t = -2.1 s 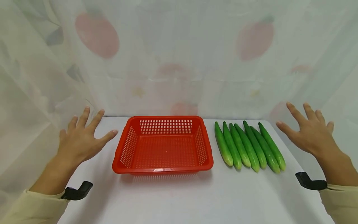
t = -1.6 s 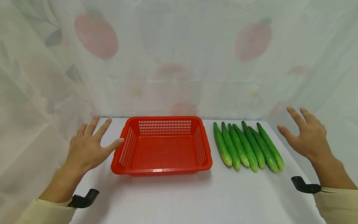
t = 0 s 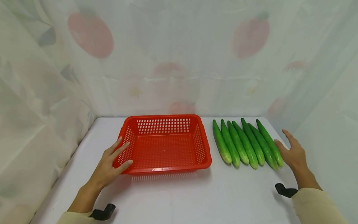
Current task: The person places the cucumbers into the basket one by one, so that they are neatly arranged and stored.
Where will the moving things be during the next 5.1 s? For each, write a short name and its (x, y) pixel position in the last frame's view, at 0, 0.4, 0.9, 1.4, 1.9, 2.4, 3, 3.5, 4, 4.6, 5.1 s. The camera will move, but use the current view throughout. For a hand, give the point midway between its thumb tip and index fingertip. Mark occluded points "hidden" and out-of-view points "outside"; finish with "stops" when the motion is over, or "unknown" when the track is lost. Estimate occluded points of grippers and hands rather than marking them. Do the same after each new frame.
light green cucumber: (270, 142) (270, 142) (270, 142) (267, 140) (267, 140) (268, 134) (254, 125) (243, 121) (230, 121) (209, 128) (191, 138)
left hand: (125, 153) (123, 156) (121, 159) stops
right hand: (278, 135) (274, 140) (272, 142) (273, 147) (278, 148) (278, 142) (272, 133) (263, 127) (249, 126) (228, 130) (208, 137)

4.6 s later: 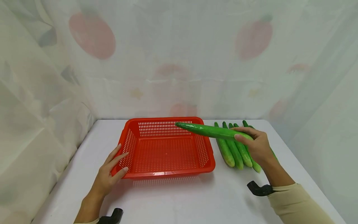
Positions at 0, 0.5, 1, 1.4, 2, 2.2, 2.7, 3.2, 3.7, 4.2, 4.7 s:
light green cucumber: (214, 131) (195, 142) (175, 151) (165, 160) (169, 163) (170, 164) stops
right hand: (231, 133) (212, 140) (190, 147) (178, 154) (174, 159) (174, 160) (174, 157) (184, 146) (214, 140) (240, 136) (255, 136)

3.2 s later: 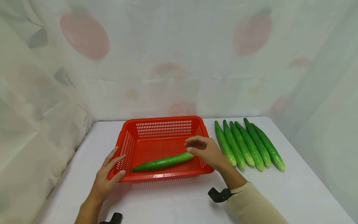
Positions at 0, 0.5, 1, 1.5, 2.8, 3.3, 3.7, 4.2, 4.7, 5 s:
dark green cucumber: (270, 146) (270, 146) (270, 146) (270, 146) (270, 146) (269, 145) (269, 146) (272, 141) (270, 134) (265, 128)
right hand: (183, 147) (214, 140) (241, 135) (257, 134) (277, 145) (274, 151) (276, 154) (280, 152) (281, 145) (278, 140)

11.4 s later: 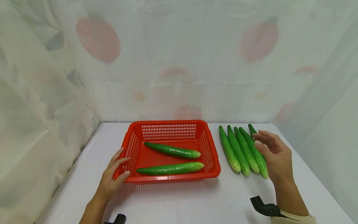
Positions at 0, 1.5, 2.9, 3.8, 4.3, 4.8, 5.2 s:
long green cucumber: (253, 131) (253, 131) (263, 147) (272, 145) (269, 138) (260, 137) (243, 136)
right hand: (255, 138) (273, 147) (267, 156) (281, 155) (280, 148) (269, 144) (259, 142)

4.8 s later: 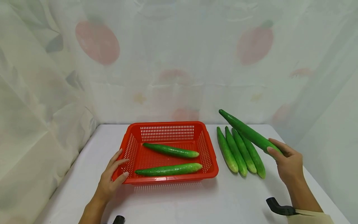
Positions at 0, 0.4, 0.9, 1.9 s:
long green cucumber: (251, 134) (238, 133) (220, 133) (187, 138)
right hand: (266, 144) (255, 142) (238, 140) (203, 141)

